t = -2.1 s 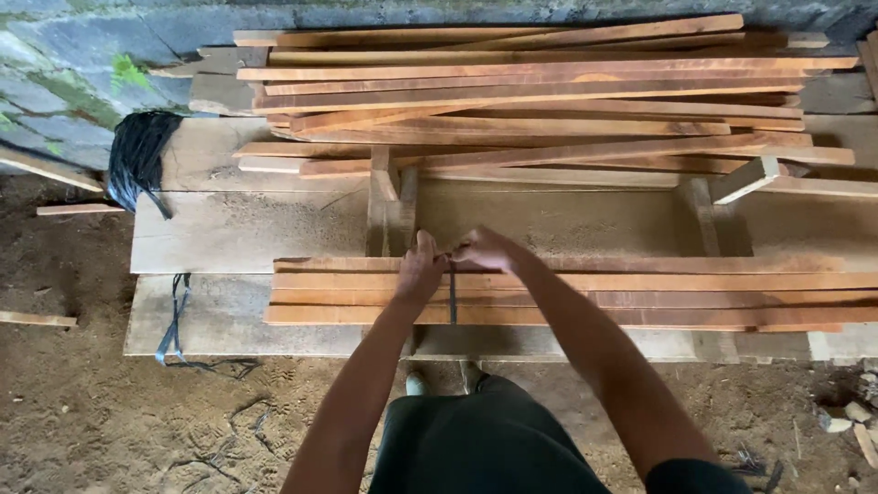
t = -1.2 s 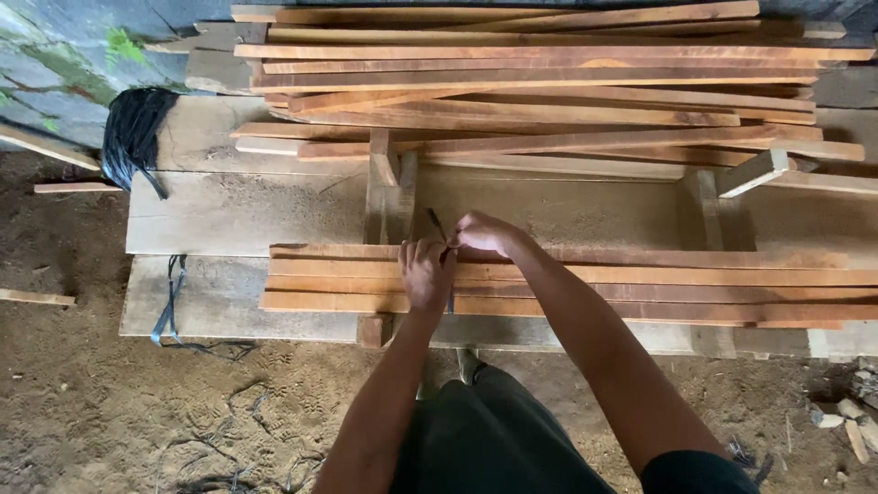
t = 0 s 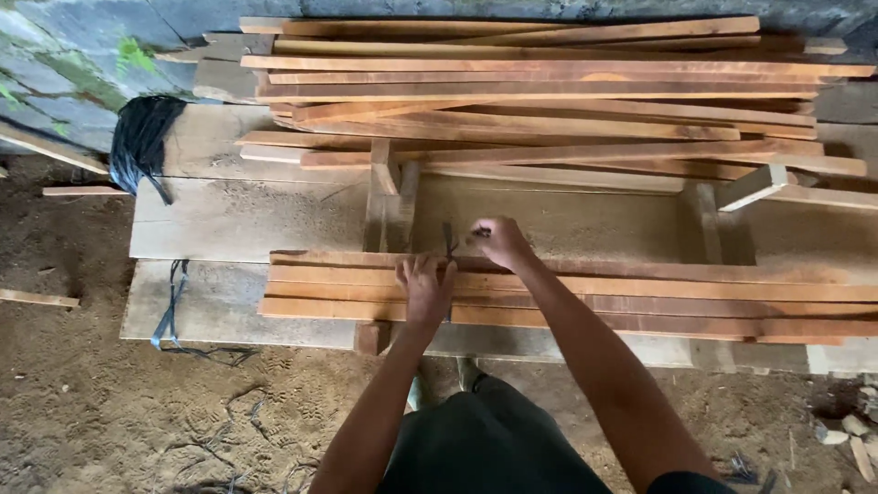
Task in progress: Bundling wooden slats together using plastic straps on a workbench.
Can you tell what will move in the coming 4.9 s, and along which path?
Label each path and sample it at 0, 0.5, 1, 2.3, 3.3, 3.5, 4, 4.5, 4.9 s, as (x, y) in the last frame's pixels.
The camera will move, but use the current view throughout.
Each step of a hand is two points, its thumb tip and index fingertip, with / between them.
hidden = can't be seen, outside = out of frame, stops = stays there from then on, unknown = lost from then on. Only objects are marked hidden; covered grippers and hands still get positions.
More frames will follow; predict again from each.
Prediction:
black plastic strap: (450, 258) (451, 256) (451, 256) (456, 288) stops
black plastic strap: (174, 327) (174, 327) (174, 327) (174, 327) (174, 327) (174, 327) (174, 327) (211, 301) (206, 304)
left hand: (453, 267)/(447, 266) (458, 263)/(452, 265) (447, 265)/(445, 271) (383, 255)/(371, 246) (376, 281)/(360, 248) (374, 303)/(368, 265) (290, 314)/(294, 289) (232, 306)/(210, 299) (233, 294)/(232, 292)
right hand: (463, 242)/(476, 243) (451, 217)/(450, 226) (446, 206)/(449, 221) (467, 259)/(476, 257) (461, 288)/(482, 265) (458, 283)/(448, 269) (386, 277)/(411, 272) (394, 270)/(403, 284) (391, 271)/(397, 277)

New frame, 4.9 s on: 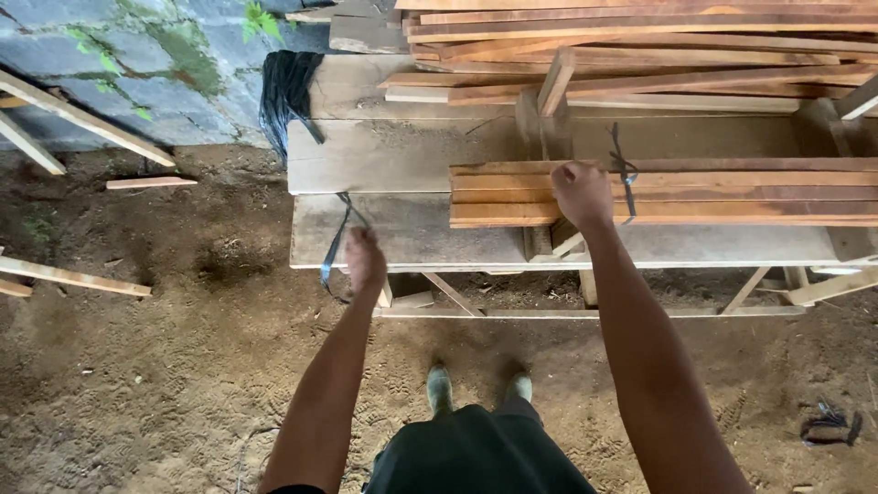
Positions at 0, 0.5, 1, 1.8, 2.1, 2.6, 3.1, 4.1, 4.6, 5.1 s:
bundle of wooden slats: (716, 193) (723, 202) (723, 202) (723, 202) (723, 202) (723, 202) (723, 202) (682, 212) (683, 211) (705, 205)
black plastic strap: (365, 231) (507, 230) (651, 256) (695, 210) (713, 184) (751, 134) outside (819, 151) (829, 145) outside
left hand: (371, 232)/(369, 231) (491, 239)/(489, 235) (593, 236)/(596, 226) (568, 164)/(584, 171) (558, 136)/(572, 139) (664, 140)/(662, 143) (765, 137)/(766, 143) (732, 217)/(710, 168) (739, 216)/(755, 190) (750, 241)/(766, 192)
right hand: (556, 174)/(556, 184) (520, 207)/(516, 227) (603, 249)/(599, 270) (717, 250)/(708, 254) (755, 229)/(748, 230) (728, 184)/(755, 150) (801, 160)/(799, 152) (761, 168)/(757, 167) (770, 163)/(765, 167) (794, 165)/(793, 169)

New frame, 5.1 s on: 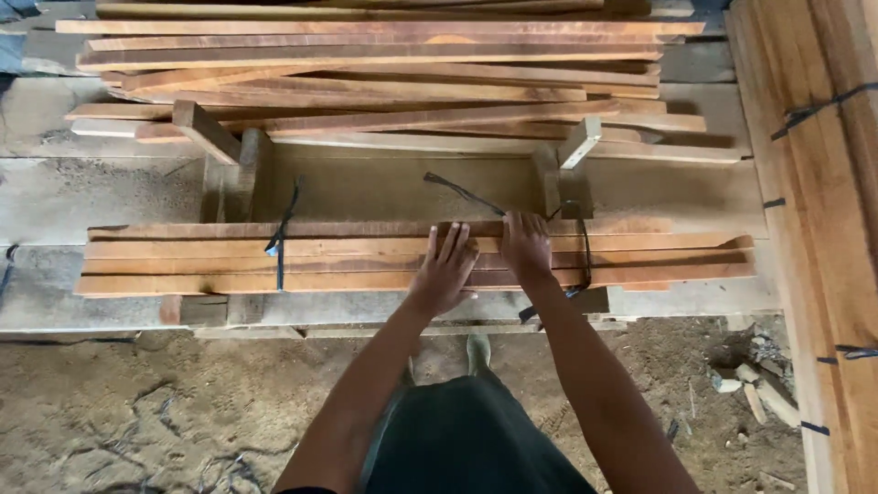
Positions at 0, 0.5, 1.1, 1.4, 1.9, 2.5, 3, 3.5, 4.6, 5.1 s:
black plastic strap: (528, 218) (528, 214) (528, 210) (532, 208) (529, 212) (554, 220) (513, 238) (522, 271) (530, 237) (509, 214)
left hand: (467, 294)/(472, 246) (466, 292)/(476, 253) (472, 291)/(485, 277) (455, 318)/(467, 311) (488, 283)/(482, 276) (493, 298)/(499, 285) (502, 305)/(510, 295) (506, 316)/(520, 295) (525, 240)/(522, 236) (512, 195)/(495, 221)
right hand: (506, 217)/(508, 221) (506, 215)/(509, 216) (506, 213)/(506, 213) (509, 209)/(506, 203) (504, 210)/(506, 220) (509, 208)/(512, 219) (510, 255)/(514, 250) (523, 309)/(527, 278) (545, 201)/(542, 203) (529, 200)/(524, 192)

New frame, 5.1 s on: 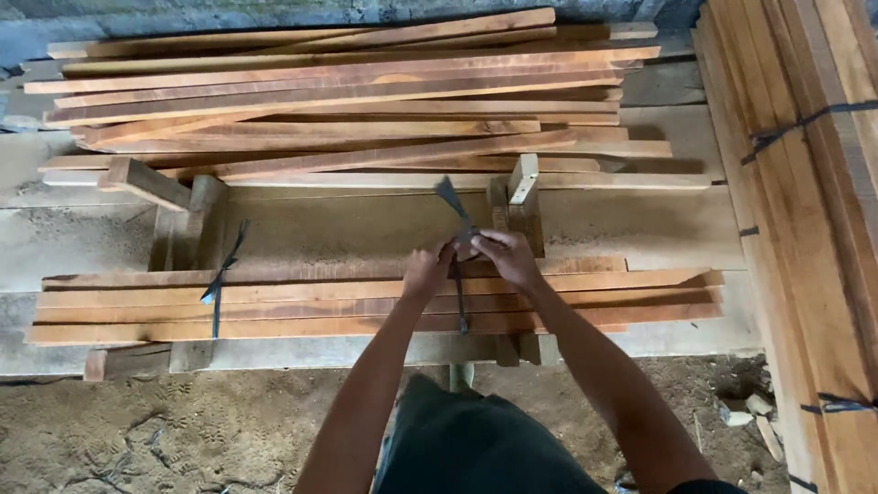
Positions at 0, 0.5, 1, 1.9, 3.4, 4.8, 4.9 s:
black plastic strap: (458, 255) (455, 254) (456, 253) (457, 259) (457, 252) (473, 252) (477, 250)
left hand: (462, 236)/(446, 262) (466, 247)/(443, 271) (465, 252)/(453, 258) (468, 263)/(461, 258) (467, 236)/(463, 252) (471, 234)/(470, 242) (470, 231)/(467, 237)
right hand: (475, 243)/(472, 233) (476, 244)/(468, 245) (473, 245)/(472, 235) (471, 248)/(470, 249) (475, 246)/(479, 250) (476, 235)/(481, 240) (481, 223)/(485, 232)

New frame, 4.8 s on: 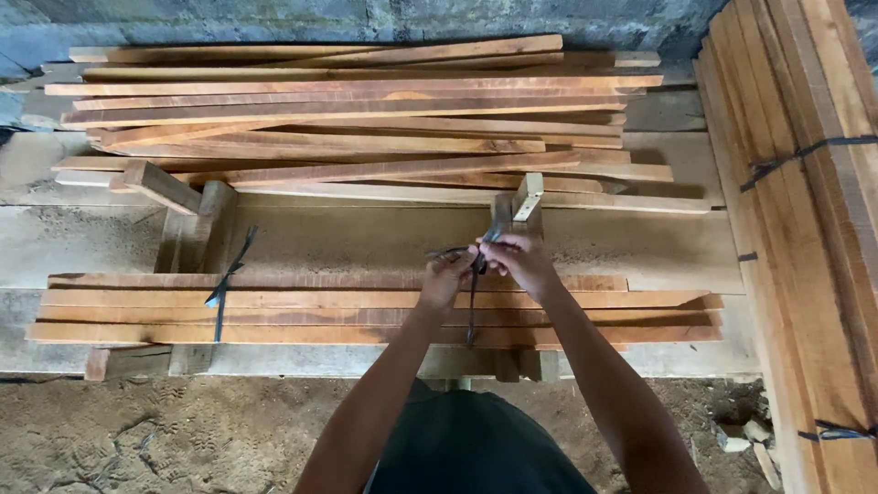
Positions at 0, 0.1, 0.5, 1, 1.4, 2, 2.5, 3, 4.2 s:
black plastic strap: (476, 263) (480, 262) (479, 256) (480, 262) (473, 264) (473, 267) (473, 266) (458, 263) (456, 277)
left hand: (475, 246)/(474, 253) (474, 243)/(471, 248) (491, 237)/(459, 246) (468, 261)/(462, 272) (462, 255)/(458, 264) (458, 283)/(458, 274) (476, 243)/(480, 264) (447, 260)/(457, 286) (449, 285)/(455, 286)
right hand: (479, 247)/(484, 252) (484, 235)/(489, 244) (485, 227)/(486, 235) (489, 236)/(491, 241) (478, 250)/(479, 246) (480, 241)/(479, 245) (468, 211)/(474, 232) (462, 208)/(463, 219) (448, 219)/(454, 231)

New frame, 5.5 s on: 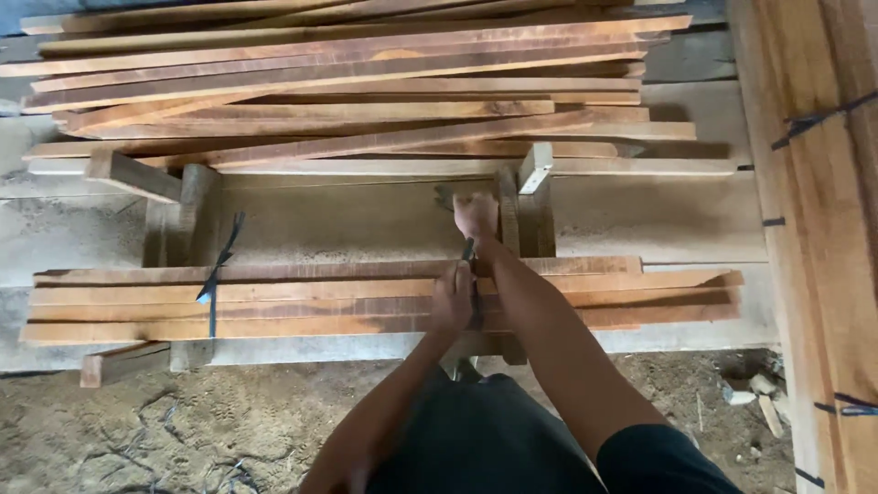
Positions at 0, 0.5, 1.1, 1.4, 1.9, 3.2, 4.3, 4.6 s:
black plastic strap: (469, 257) (470, 265) (470, 260) (469, 259) (473, 266) (472, 256) (472, 279) (478, 273)
left hand: (464, 256)/(474, 279) (471, 272)/(473, 286) (475, 262)/(480, 278) (468, 264)/(471, 284) (470, 266)/(474, 289) (468, 287)/(467, 276) (458, 234)/(463, 233) (468, 260)/(462, 259)
right hand: (462, 197)/(463, 214) (447, 212)/(456, 219) (459, 199)/(462, 216) (457, 203)/(461, 223) (457, 206)/(459, 223) (466, 196)/(471, 213) (486, 285)/(490, 282) (477, 283)/(480, 282)

